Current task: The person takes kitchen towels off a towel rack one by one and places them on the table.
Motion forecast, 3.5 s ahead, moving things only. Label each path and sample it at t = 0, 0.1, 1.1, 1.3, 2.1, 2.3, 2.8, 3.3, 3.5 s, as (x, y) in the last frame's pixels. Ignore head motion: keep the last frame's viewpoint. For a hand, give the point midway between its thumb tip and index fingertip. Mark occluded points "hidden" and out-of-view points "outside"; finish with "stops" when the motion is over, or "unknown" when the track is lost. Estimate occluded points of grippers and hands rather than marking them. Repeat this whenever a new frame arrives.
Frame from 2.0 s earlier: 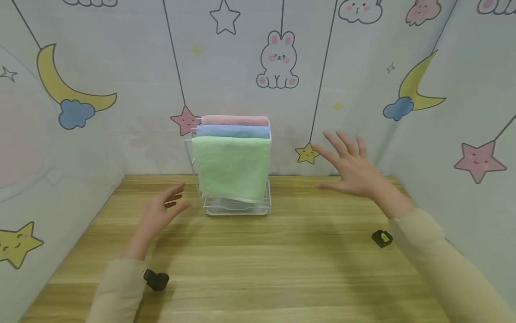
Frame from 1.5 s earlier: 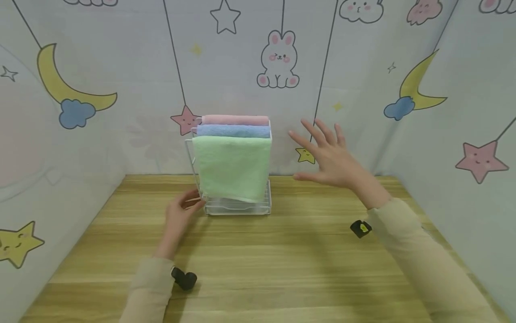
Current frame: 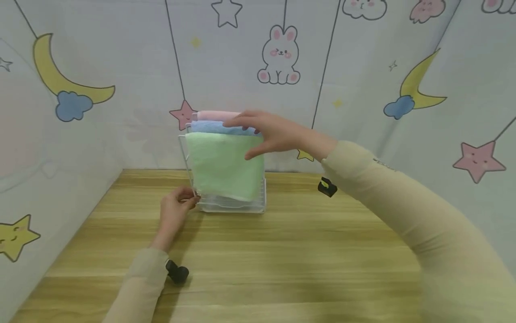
light green towel: (226, 165) (226, 165) (221, 167) (222, 168) (224, 166) (225, 166) (226, 164) (228, 160) (225, 147)
right hand: (232, 143) (228, 145) (223, 144) (222, 144) (222, 142) (223, 141) (222, 137) (224, 129) (223, 112)

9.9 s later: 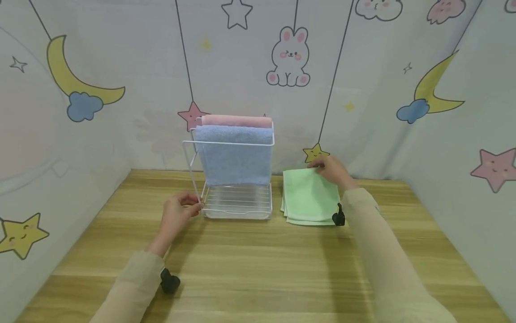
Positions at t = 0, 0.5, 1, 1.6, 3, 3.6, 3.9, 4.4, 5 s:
right hand: (308, 168) (305, 168) (304, 159) (291, 126) (236, 133) (238, 133) (239, 132) (239, 130) (238, 123)

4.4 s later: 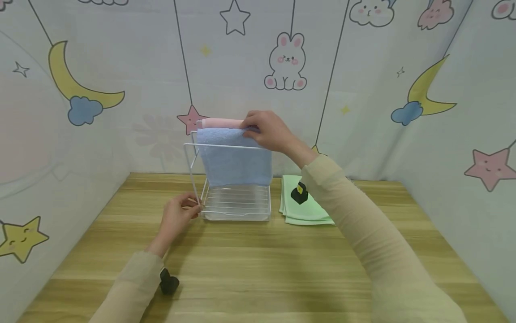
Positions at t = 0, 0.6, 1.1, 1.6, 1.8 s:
blue towel: (235, 156) (235, 153) (234, 136) (236, 98) (247, 84)
right hand: (238, 133) (237, 126) (237, 107) (248, 60) (261, 43)

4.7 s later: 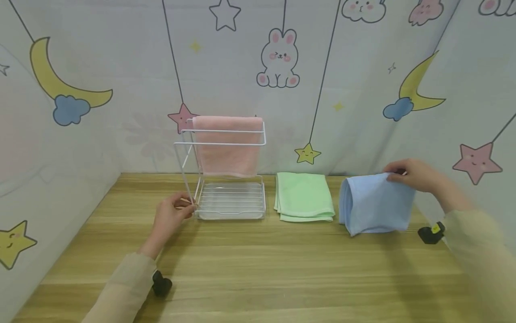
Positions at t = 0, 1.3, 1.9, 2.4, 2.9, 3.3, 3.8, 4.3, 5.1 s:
blue towel: (376, 204) (361, 195) (370, 199) stops
right hand: (376, 177) (358, 170) (353, 158) (338, 133) (306, 112) (281, 104) (246, 106) (233, 119) (235, 122)

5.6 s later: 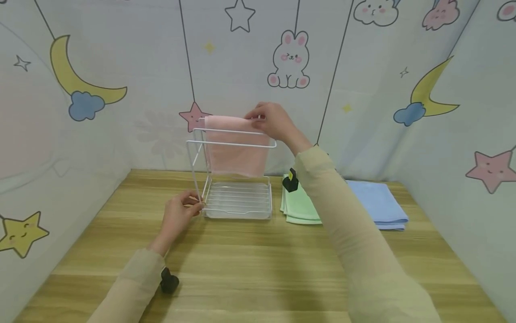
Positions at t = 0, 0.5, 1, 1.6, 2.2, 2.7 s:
pink towel: (237, 145) (237, 145) (237, 145) (238, 143) (238, 139) (240, 103)
right hand: (245, 122) (245, 121) (245, 120) (244, 118) (244, 110) (249, 64)

